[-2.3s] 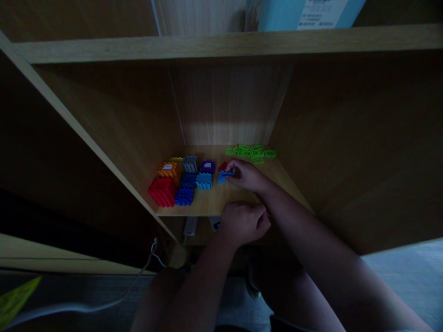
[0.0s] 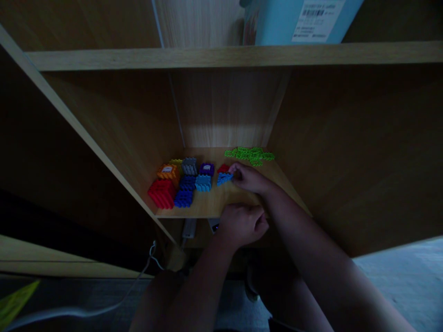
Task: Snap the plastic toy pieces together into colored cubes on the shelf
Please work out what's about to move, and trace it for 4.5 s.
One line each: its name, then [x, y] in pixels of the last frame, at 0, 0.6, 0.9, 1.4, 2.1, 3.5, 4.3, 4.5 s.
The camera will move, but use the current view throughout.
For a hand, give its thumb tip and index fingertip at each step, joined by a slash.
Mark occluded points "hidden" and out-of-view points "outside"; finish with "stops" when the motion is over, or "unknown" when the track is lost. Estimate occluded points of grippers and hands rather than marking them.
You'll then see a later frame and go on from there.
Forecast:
left hand: [261, 219]/[257, 220] [261, 220]/[257, 221] [261, 219]/[257, 220] [261, 220]/[257, 220] [227, 199]/[220, 202] [227, 194]/[220, 200] stops

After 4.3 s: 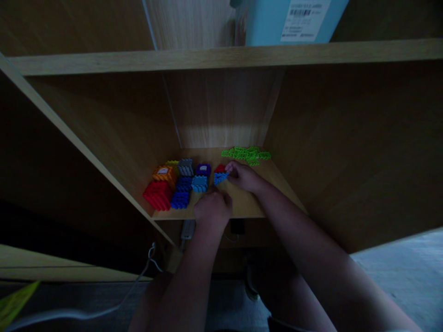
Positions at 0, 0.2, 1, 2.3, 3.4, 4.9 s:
green square toy piece: hidden hidden hidden [239, 168] [237, 174] [239, 183]
left hand: [225, 194]/[217, 199] [224, 194]/[218, 200] [224, 194]/[217, 198] [235, 195]/[230, 201] [245, 202]/[243, 191] [250, 198]/[247, 188]
right hand: [228, 178]/[226, 172] [228, 177]/[226, 172] [227, 177]/[224, 171] [242, 166]/[244, 168] [247, 168]/[242, 167] [257, 182]/[254, 178]

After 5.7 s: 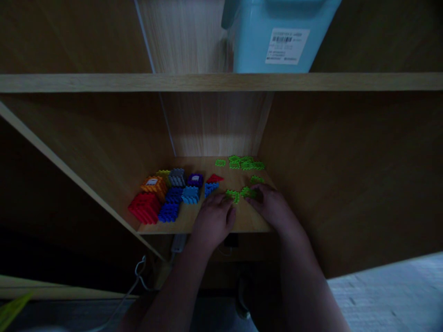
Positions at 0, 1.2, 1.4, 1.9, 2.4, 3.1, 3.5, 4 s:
green square toy piece: [247, 192] [244, 190] [242, 189] [237, 198] [237, 197] [234, 196] stops
left hand: [233, 209]/[234, 203] [233, 214]/[240, 210] [232, 211]/[237, 202] [227, 208]/[230, 212] stops
right hand: [248, 197]/[250, 190] [249, 195]/[250, 187] [247, 194]/[249, 187] [240, 203]/[243, 195] [240, 205]/[243, 198] [239, 203]/[240, 196] [239, 202]/[239, 194] [241, 197]/[241, 190]

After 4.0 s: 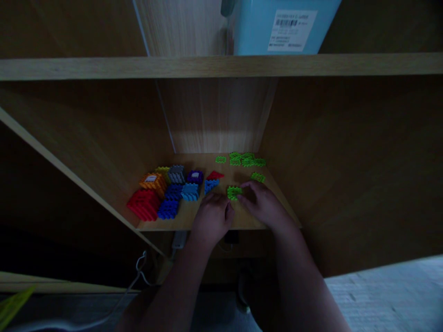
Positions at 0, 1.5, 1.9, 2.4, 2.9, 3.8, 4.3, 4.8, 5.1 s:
green square toy piece: [258, 177] [235, 189] stops

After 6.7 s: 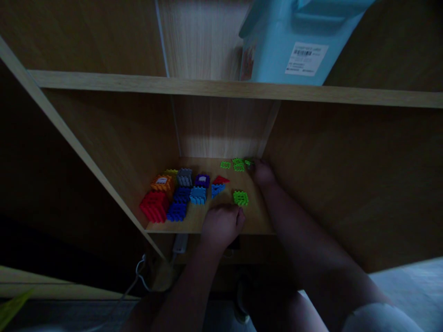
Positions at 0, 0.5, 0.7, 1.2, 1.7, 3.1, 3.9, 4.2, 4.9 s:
green square window piece: [249, 163] [256, 158] [258, 156] [248, 174] [243, 195] [241, 190] [241, 196] stops
left hand: [239, 212]/[236, 219] [239, 211]/[235, 219] [239, 210]/[236, 218] [236, 200]/[231, 189] [230, 195]/[227, 193] [229, 193]/[229, 199] [225, 192]/[227, 197] [226, 192]/[226, 196] [228, 193]/[224, 183]
right hand: [251, 166]/[251, 162] [261, 160]/[259, 159] [262, 158]/[260, 160] [254, 176]/[252, 181] [246, 194]/[245, 194] [247, 200]/[247, 191] stops

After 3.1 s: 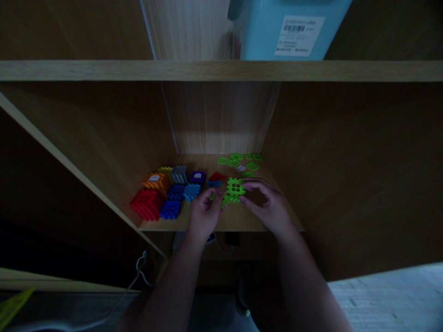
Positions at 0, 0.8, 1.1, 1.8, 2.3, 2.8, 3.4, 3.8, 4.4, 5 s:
green notched toy piece: [220, 198] [219, 197] [219, 197] [219, 190] [219, 191] [221, 190] [238, 190] stops
left hand: [222, 190]/[224, 197] [219, 189]/[221, 194] [219, 189]/[221, 194] [222, 190]/[218, 180] [223, 193]/[216, 189] [220, 192]/[216, 192] [226, 198]/[229, 194] stops
right hand: [241, 198]/[241, 188] [242, 198]/[243, 188] [243, 199]/[243, 188] [244, 195]/[243, 185] [225, 207]/[224, 193] [226, 204]/[227, 194] [244, 197]/[248, 181] [244, 198]/[248, 181] [244, 197]/[246, 181] [255, 193]/[250, 177]

